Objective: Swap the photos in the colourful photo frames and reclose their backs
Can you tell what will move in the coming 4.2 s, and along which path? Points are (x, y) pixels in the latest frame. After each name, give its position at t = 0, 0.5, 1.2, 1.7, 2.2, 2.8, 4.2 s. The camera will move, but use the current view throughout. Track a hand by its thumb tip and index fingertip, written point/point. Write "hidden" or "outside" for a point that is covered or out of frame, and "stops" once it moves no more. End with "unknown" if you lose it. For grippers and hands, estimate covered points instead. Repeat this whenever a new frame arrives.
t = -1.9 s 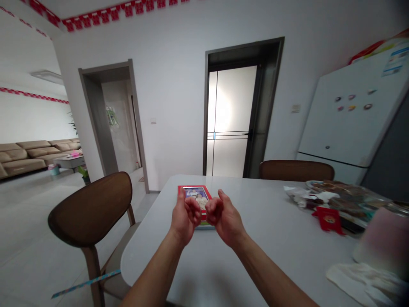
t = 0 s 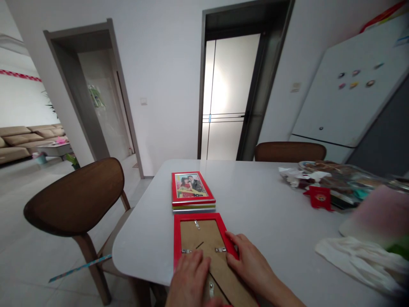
red photo frame (purple wedding picture): (206, 260) (205, 259) (204, 260) (203, 260) (205, 262) (225, 264) (220, 258)
brown backing board with stand: (206, 258) (202, 254) (200, 259) (198, 258) (203, 259) (189, 251) (146, 254)
left hand: (207, 289)/(208, 258) (183, 262)/(179, 234) (180, 259)/(179, 234) (179, 260)/(178, 234) (181, 262)/(180, 235) (167, 236)/(169, 241) (158, 267)/(153, 246)
right hand: (231, 251)/(223, 232) (223, 243)/(215, 240) (191, 239)/(188, 232) (202, 266)/(190, 258) (213, 275)/(202, 253) (216, 245)/(211, 229) (240, 239)/(236, 223)

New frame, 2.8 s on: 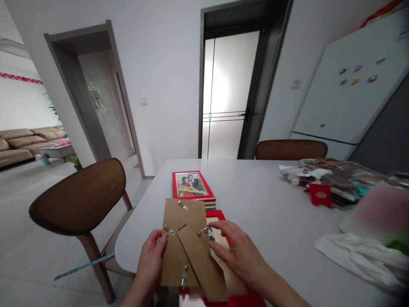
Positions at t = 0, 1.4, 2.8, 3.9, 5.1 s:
red photo frame (purple wedding picture): (225, 260) (220, 254) stops
purple wedding photo: hidden (178, 250) (203, 238) (219, 252) (222, 234)
brown backing board with stand: (188, 246) (147, 249) (147, 249) (147, 249) (197, 256)
left hand: (168, 233)/(170, 238) (160, 263)/(155, 244) (189, 249)/(186, 234) (201, 286)/(204, 256) (198, 293)/(191, 261)
right hand: (216, 242)/(211, 227) (240, 236)/(236, 221) (220, 227)/(212, 218) (230, 231)/(229, 223) (238, 292)/(213, 260)

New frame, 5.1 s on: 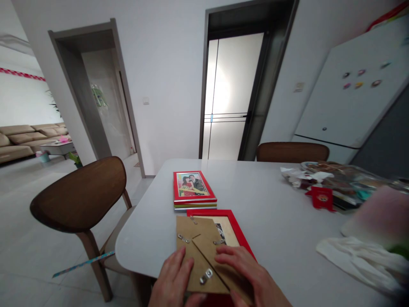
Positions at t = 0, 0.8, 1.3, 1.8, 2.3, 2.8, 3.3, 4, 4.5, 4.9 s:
red photo frame (purple wedding picture): (222, 252) (222, 252) (221, 251) (219, 251) (219, 252) (220, 251) (221, 253) (222, 253) (239, 233) (268, 224)
purple wedding photo: (225, 235) hidden hidden hidden hidden hidden hidden hidden (243, 233) (268, 222)
brown backing board with stand: (203, 254) (223, 247) (220, 246) (220, 247) (217, 246) (218, 245) (222, 247) (226, 248) (234, 231) hidden
left hand: (200, 292)/(193, 261) outside/(216, 268) outside/(214, 278) outside/(212, 280) outside/(213, 279) outside/(214, 278) outside/(213, 284) outside/(222, 288) unknown
right hand: (240, 293)/(215, 260) (244, 256)/(233, 245) (240, 245)/(233, 242) (212, 222)/(208, 221) (209, 213)/(209, 214) (203, 244)/(202, 248) (229, 272)/(215, 272) (261, 254)/(252, 242) (250, 240)/(240, 227) (285, 222)/(278, 213)

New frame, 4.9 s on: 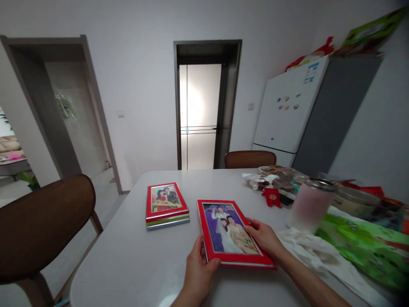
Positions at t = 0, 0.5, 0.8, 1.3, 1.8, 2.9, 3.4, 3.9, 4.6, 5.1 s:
red photo frame (couple portrait): (166, 200) (166, 200) (165, 201) (160, 224) (168, 274) (172, 278) (170, 279) (169, 279) (174, 277) (174, 275)
photo of couple in red and black: (165, 198) (165, 198) (165, 199) (162, 222) hidden hidden hidden hidden hidden hidden
left hand: (219, 259)/(209, 233) (203, 257)/(197, 235) (168, 234)/(164, 228) (153, 238)/(155, 230) outside/(185, 295) (142, 287)/(141, 261) (142, 285)/(142, 261) (141, 288)/(140, 262) (144, 286)/(144, 262) (146, 283)/(144, 260)
right hand: (244, 225)/(239, 218) (234, 222)/(232, 216) (175, 222)/(172, 209) (164, 256)/(157, 239) (190, 274)/(198, 240) (185, 257)/(182, 261) (146, 265)/(145, 270) outside (166, 244)/(165, 242) (168, 255)/(165, 244)

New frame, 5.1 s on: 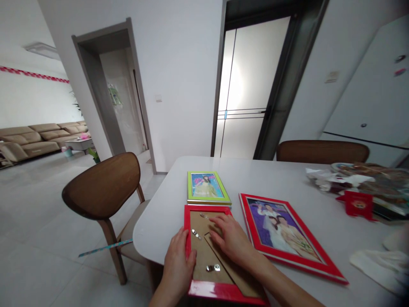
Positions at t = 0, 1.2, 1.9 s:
brown backing board with stand: (217, 247) (160, 236) (161, 235)
left hand: (191, 249)/(188, 230) (151, 227)/(151, 226) outside/(234, 246)
right hand: (212, 232)/(208, 222) (240, 243)/(235, 228) (242, 232)/(242, 213)

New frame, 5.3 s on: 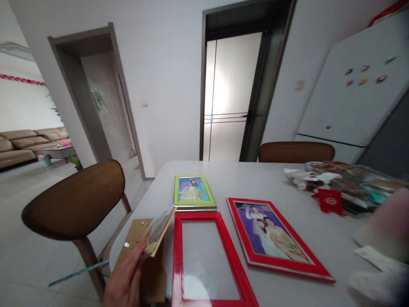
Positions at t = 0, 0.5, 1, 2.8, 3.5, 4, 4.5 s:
photo of couple in red and black: (160, 230) (190, 238) (216, 260) hidden hidden hidden hidden
brown backing board with stand: (142, 254) (142, 254) (142, 254) (203, 258) stops
left hand: (139, 268)/(145, 246) (167, 253)/(167, 243) (191, 287)/(190, 258) (194, 303)/(194, 270) outside/(198, 283) outside/(197, 290) outside/(197, 294)

